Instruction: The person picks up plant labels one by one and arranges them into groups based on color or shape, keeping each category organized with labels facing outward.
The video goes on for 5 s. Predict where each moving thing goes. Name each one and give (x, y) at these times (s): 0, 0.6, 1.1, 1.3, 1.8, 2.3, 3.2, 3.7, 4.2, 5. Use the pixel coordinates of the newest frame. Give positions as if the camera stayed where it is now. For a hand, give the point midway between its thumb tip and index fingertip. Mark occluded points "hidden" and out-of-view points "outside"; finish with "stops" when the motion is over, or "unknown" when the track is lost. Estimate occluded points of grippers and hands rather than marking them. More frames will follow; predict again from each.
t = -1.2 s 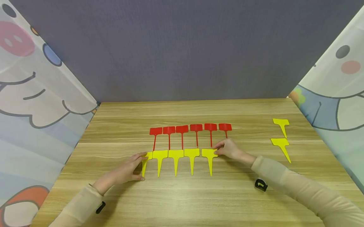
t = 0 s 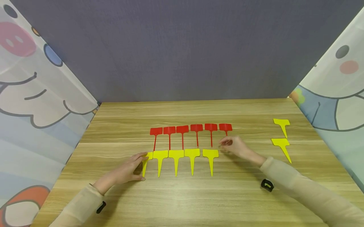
right hand: (222, 148) (235, 141) (250, 137) (257, 135) (273, 133) (280, 135) (283, 139) (282, 140) (282, 140) (279, 141)

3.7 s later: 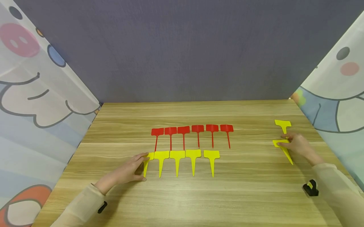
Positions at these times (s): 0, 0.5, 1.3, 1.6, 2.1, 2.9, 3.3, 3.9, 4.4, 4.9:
yellow T-shaped plant label: (284, 148) (283, 147) (282, 147) (282, 148) (277, 146) (264, 145) (257, 146) (246, 150) (239, 152) (236, 153)
right hand: (284, 141) (283, 141) (280, 142) (281, 141) (281, 139) (268, 139) (259, 141) (249, 144) (242, 146) (237, 148)

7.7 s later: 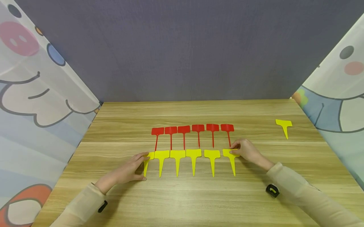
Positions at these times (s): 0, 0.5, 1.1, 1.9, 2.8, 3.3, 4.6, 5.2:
right hand: (232, 153) (239, 145) (248, 136) (262, 130) (276, 125) (280, 122) (286, 120) (287, 121)

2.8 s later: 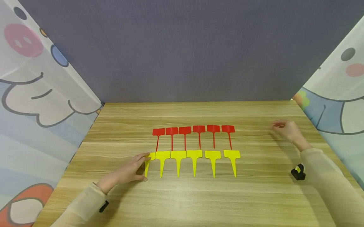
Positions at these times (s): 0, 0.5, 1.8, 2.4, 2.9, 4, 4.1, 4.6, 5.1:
yellow T-shaped plant label: (285, 127) (285, 127) (285, 127) (285, 127) (285, 127) (284, 127) (283, 127) (279, 126) (274, 128)
right hand: (277, 126) (281, 123) (287, 121) (288, 122) (288, 122) (288, 121) (288, 121) (283, 121) (276, 124)

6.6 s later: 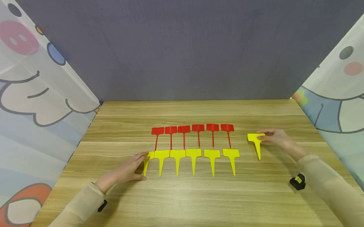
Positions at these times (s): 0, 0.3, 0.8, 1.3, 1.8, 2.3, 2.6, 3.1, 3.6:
yellow T-shaped plant label: (257, 142) (255, 146) (253, 149) (252, 152) (252, 154) (252, 155) stops
right hand: (259, 137) (258, 141) (257, 145) (257, 147) (256, 150) (255, 152) stops

